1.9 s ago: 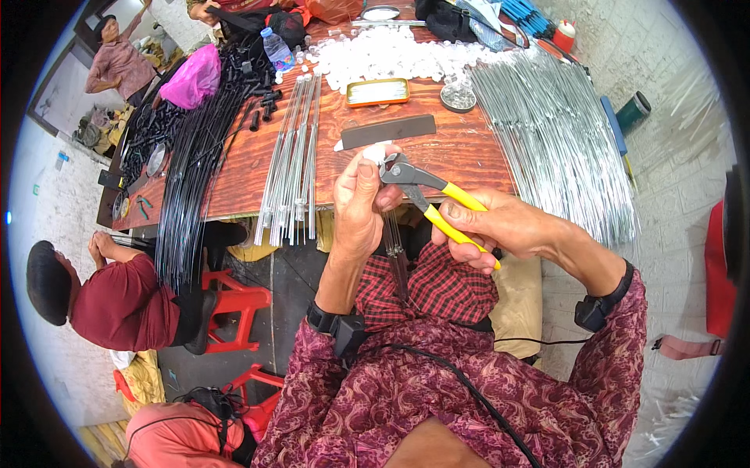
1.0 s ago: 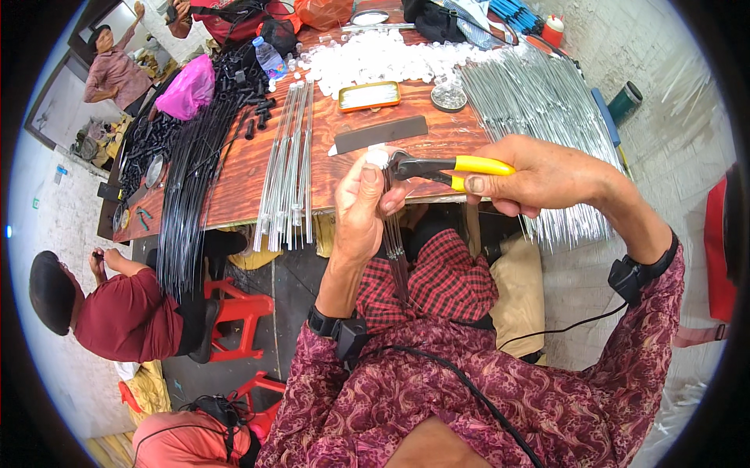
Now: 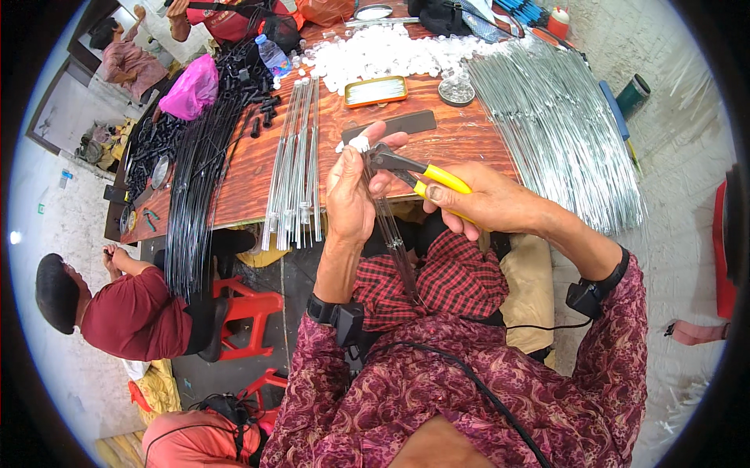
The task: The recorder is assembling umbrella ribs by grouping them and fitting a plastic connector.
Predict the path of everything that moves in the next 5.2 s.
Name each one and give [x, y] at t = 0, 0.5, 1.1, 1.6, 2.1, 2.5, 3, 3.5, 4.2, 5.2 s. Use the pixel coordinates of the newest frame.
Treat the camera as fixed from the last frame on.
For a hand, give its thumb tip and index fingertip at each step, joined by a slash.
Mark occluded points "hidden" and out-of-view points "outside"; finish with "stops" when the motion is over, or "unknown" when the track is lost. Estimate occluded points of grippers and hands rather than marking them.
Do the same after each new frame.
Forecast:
yellow-handled pliers: [422, 180] [463, 160] [460, 148] stops
dark umbrella rib bundle with plastic connector: [388, 222] [366, 220] [381, 198] [381, 189] [374, 183] [378, 185] [375, 185] [374, 184] [376, 207] [361, 221]
left hand: [345, 145]/[377, 124] [330, 160]/[354, 153] [373, 164]/[388, 172] [379, 171]/[390, 177] [376, 174]/[389, 186] [381, 181]/[391, 189] [375, 183]/[389, 192] [373, 177]/[388, 191] [364, 168]/[379, 176] [344, 191]/[363, 196]
right hand: [434, 195]/[438, 210] [465, 175]/[475, 160] [444, 228]/[434, 233] [399, 232]/[393, 225] [381, 280]/[374, 275] [365, 271]/[359, 267] [359, 264]/[354, 260] [384, 246]/[380, 240] [583, 399]/[561, 403] [653, 417]/[645, 427]

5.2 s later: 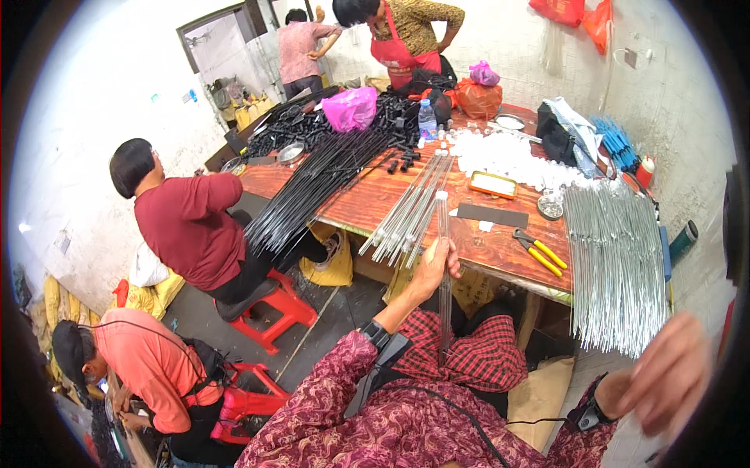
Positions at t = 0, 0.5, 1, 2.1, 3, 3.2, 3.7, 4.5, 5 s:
dark umbrella rib bundle with plastic connector: [445, 267] [456, 270] [452, 264] [442, 260] [503, 321] [505, 298] [487, 283] [478, 272] [474, 276]
left hand: [445, 239]/[454, 250] [456, 243]/[464, 255] [452, 238]/[463, 249] [434, 211]/[444, 222] [465, 328]/[468, 347] [474, 294]/[475, 271] [484, 278]/[485, 252] [472, 264]/[473, 248] [465, 264]/[472, 254]
right hand: [648, 417]/[641, 421] [547, 431]/[530, 435] [518, 421]/[508, 424] [484, 215]/[475, 210] [491, 321]/[497, 325] [478, 302]/[484, 305] [476, 307]/[477, 287] [493, 266]/[483, 270] [477, 273]/[480, 277]

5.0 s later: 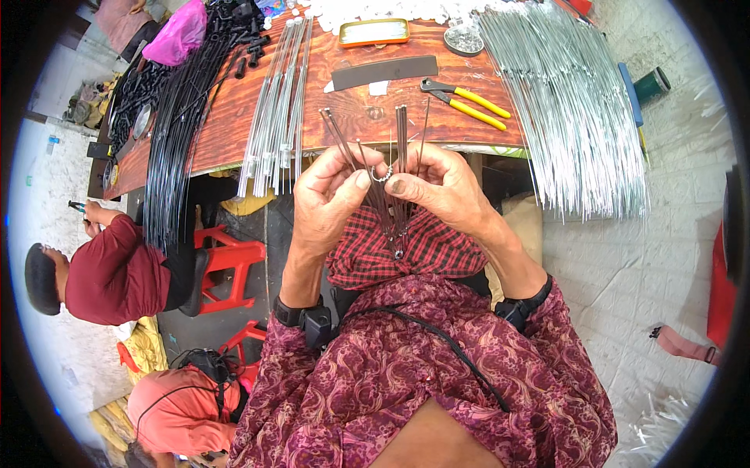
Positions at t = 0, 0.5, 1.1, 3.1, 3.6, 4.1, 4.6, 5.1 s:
dark umbrella rib bundle with plastic connector: [387, 187] [388, 192] [395, 190] [393, 208] [395, 208] [391, 212] [391, 210] [393, 203]
left hand: [367, 177]/[373, 156] [376, 183]/[370, 167] [383, 188]/[375, 178] [371, 210]/[361, 196] [382, 221]/[368, 198] [372, 225]/[361, 207] [377, 228]/[361, 214] [372, 221]/[354, 206]
right hand: [391, 184]/[399, 182] [388, 189]/[400, 186] [399, 178]/[398, 180] [404, 195]/[404, 191] [403, 205]/[392, 200] [399, 207]/[394, 205] [399, 195]/[400, 197] [399, 194]/[393, 194]

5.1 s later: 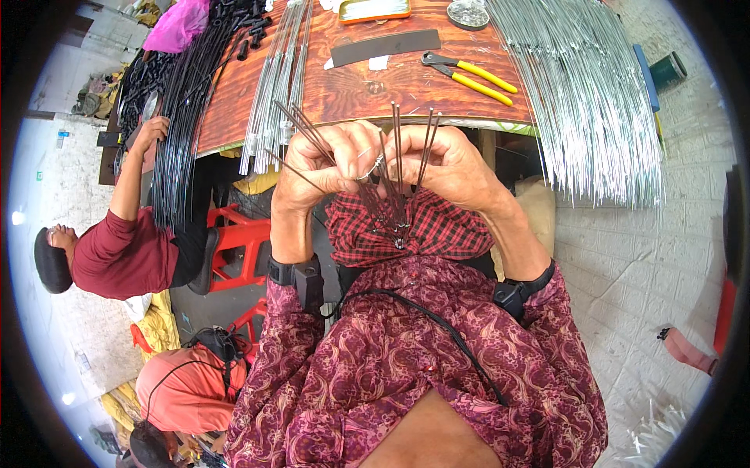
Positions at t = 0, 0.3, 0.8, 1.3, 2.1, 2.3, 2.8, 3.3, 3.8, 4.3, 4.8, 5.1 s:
dark umbrella rib bundle with plastic connector: [381, 175] [378, 174] [374, 167] [373, 167] [379, 164] [380, 164] [381, 163] [382, 160] stops
left hand: [357, 194]/[340, 179] [360, 179]/[350, 167] [349, 177]/[340, 158] [342, 176]/[331, 160] [350, 173]/[338, 158] [351, 172]/[338, 155] [354, 168]/[343, 151] [351, 154]/[343, 140] [353, 147]/[343, 132] stops
right hand: [389, 167]/[383, 167] [384, 169]/[382, 168] [390, 157]/[386, 155] [399, 143]/[391, 147] [404, 138]/[397, 138] [404, 138]/[399, 137] [407, 137]/[404, 139] [405, 135]/[405, 137] [408, 132]/[407, 134] stops

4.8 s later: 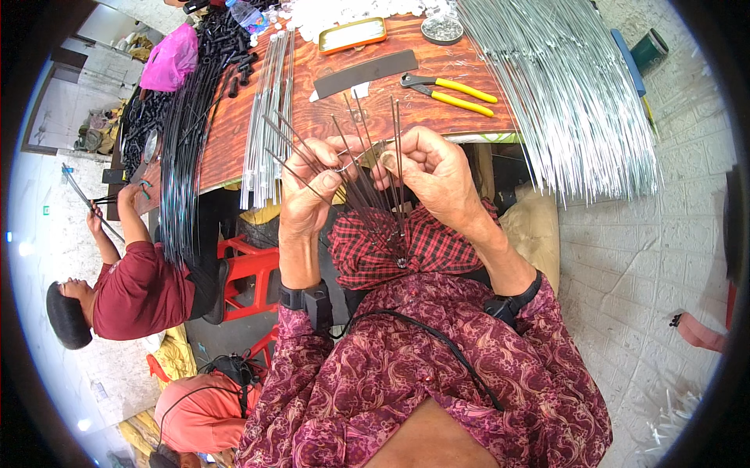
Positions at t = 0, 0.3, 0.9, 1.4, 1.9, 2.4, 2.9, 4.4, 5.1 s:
dark umbrella rib bundle with plastic connector: [368, 185] [368, 185] [368, 185] [370, 185] [368, 185] [368, 184] [370, 183] [370, 186] [357, 195]
left hand: [334, 178]/[326, 162] [334, 179]/[327, 163] [338, 178]/[331, 164] [342, 179]/[335, 163] [338, 179]/[331, 163] [338, 177]/[332, 164] [347, 177]/[339, 160] [364, 175]/[355, 162] [343, 191]/[330, 178]
right hand: [389, 156]/[389, 158] [392, 156]/[389, 156] [387, 159]/[388, 160] [385, 163]/[384, 161] [389, 158]/[386, 161] [390, 154]/[390, 156] [389, 155]/[392, 153] [384, 159]/[385, 147] [392, 205]/[387, 198]

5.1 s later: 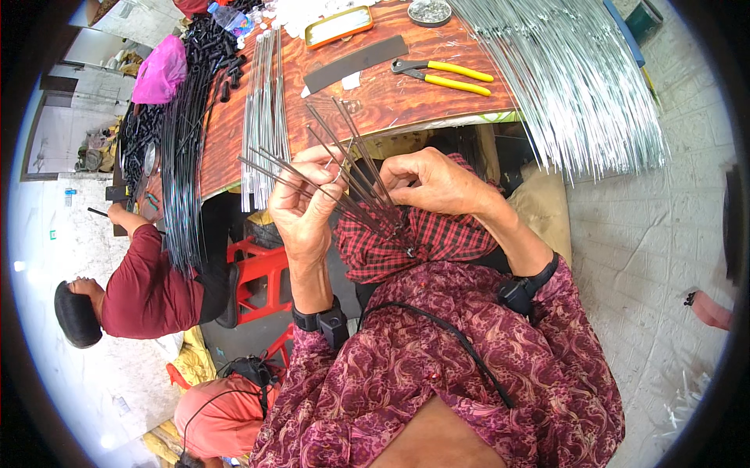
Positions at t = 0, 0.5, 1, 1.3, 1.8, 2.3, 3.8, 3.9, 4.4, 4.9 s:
dark umbrella rib bundle with plastic connector: [354, 190] [353, 195] [353, 198] [351, 197] [352, 191] [353, 193] [352, 193] [351, 193] [346, 189] [343, 175]
left hand: [338, 187]/[324, 175] [345, 197]/[331, 184] [342, 193]/[327, 178] [329, 193]/[317, 176] [335, 198]/[322, 190] [342, 195]/[325, 178] [348, 191]/[325, 153] [344, 187]/[325, 156] [331, 168]/[318, 157] [328, 167]/[317, 152]
right hand: [392, 196]/[387, 189] [390, 202]/[393, 196] [387, 205]/[390, 198] [391, 204]/[382, 193] [365, 178]/[355, 171] [359, 167]/[354, 165] [361, 176]/[360, 173] [359, 178]/[357, 174] [349, 185]/[343, 160] [346, 168]/[348, 166]

